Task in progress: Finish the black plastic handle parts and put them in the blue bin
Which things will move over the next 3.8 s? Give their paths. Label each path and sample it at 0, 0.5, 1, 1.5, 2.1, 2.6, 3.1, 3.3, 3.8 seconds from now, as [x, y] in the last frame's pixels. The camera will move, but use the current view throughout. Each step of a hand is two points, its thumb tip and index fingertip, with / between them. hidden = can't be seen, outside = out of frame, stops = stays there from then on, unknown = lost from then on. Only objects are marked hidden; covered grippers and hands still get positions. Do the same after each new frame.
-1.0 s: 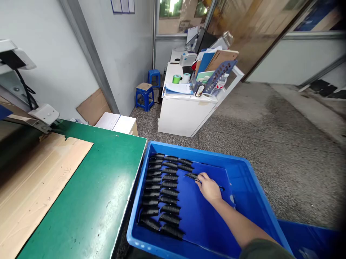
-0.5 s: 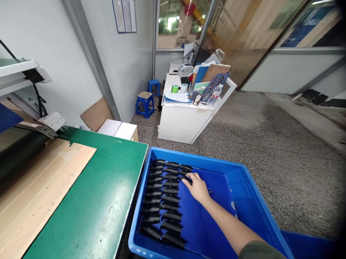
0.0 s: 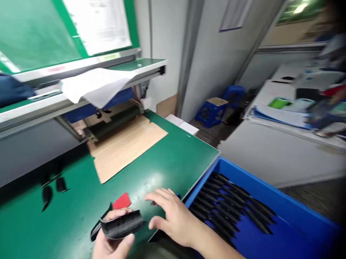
curved black plastic handle part: [100, 224] [100, 224] [100, 224] [100, 224] [100, 224] [100, 224] [102, 217] [102, 216] [68, 252]
blue utility knife: [176, 197] [91, 215] [84, 218] [91, 208] [91, 213] [90, 217] [102, 214] [102, 214] [89, 213]
right hand: [149, 229]/[147, 202] outside/[73, 258] outside outside/[76, 245] outside/[78, 254] [81, 227]/[86, 231] [90, 224]/[94, 218] [93, 233]/[95, 217] outside/[67, 243]

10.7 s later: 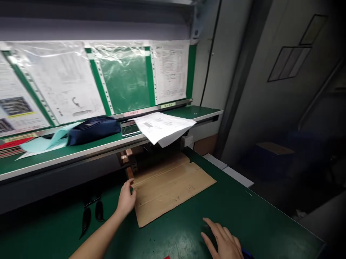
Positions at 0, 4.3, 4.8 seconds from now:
black plastic sprue with handle parts: hidden [162, 154] [161, 177]
right hand: [205, 237]/[203, 221] [160, 158]/[162, 154] [175, 188]/[173, 191]

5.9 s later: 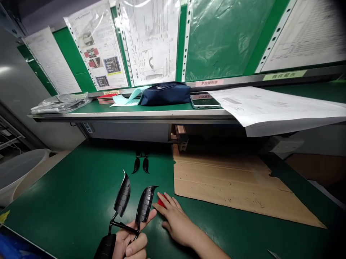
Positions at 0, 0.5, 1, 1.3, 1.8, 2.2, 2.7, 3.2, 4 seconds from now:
red sanding pad: [161, 204] [167, 212] [172, 225] [160, 237] [163, 224] [162, 230] [174, 215] [169, 221] [183, 255]
black plastic sprue with handle parts: [124, 227] [123, 226] [137, 230] [140, 233] [140, 232] [140, 232] [147, 237] [144, 242] [157, 252]
left hand: [137, 221]/[153, 213] [132, 218]/[143, 207] [151, 224]/outside [151, 227]/outside [150, 229]/outside [150, 229]/outside [152, 227]/outside [153, 232]/outside [164, 255]/outside
right hand: [168, 225]/[154, 204] [170, 206]/[161, 199] [172, 231]/[166, 210] [171, 235]/[154, 224] [172, 233]/[154, 226] [175, 227]/[158, 218] [169, 219]/[167, 221] [176, 221]/[166, 220] [179, 247]/[175, 230]

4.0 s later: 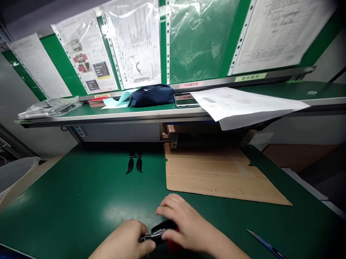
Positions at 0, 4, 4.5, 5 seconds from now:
blue utility knife: [268, 246] outside [247, 234] [205, 226]
pair of black plastic handle parts: hidden hidden [173, 247] outside
right hand: [166, 230]/[163, 217] [253, 231]/[252, 222] [239, 230]/[232, 230] outside/[177, 245]

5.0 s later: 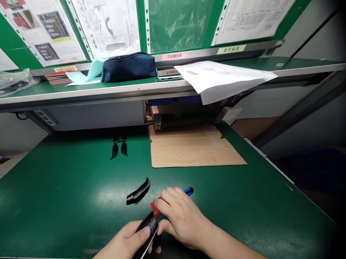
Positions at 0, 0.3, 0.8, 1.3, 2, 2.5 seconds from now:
blue utility knife: [185, 192] [185, 191] [180, 197] [183, 194] [182, 192] [174, 198]
pair of black plastic handle parts: [146, 234] [146, 234] [148, 230] [144, 225] [146, 222] [150, 225]
left hand: [150, 224]/[154, 238] [154, 221]/[158, 235] [154, 220]/[155, 237] [144, 209]/[146, 204] [147, 207]/[147, 203] [149, 212]/[153, 205]
right hand: [154, 232]/[161, 212] [153, 224]/[163, 214] [155, 230]/[164, 228] [154, 229]/[159, 211] [153, 218]/[160, 213] [164, 200]/[169, 206]

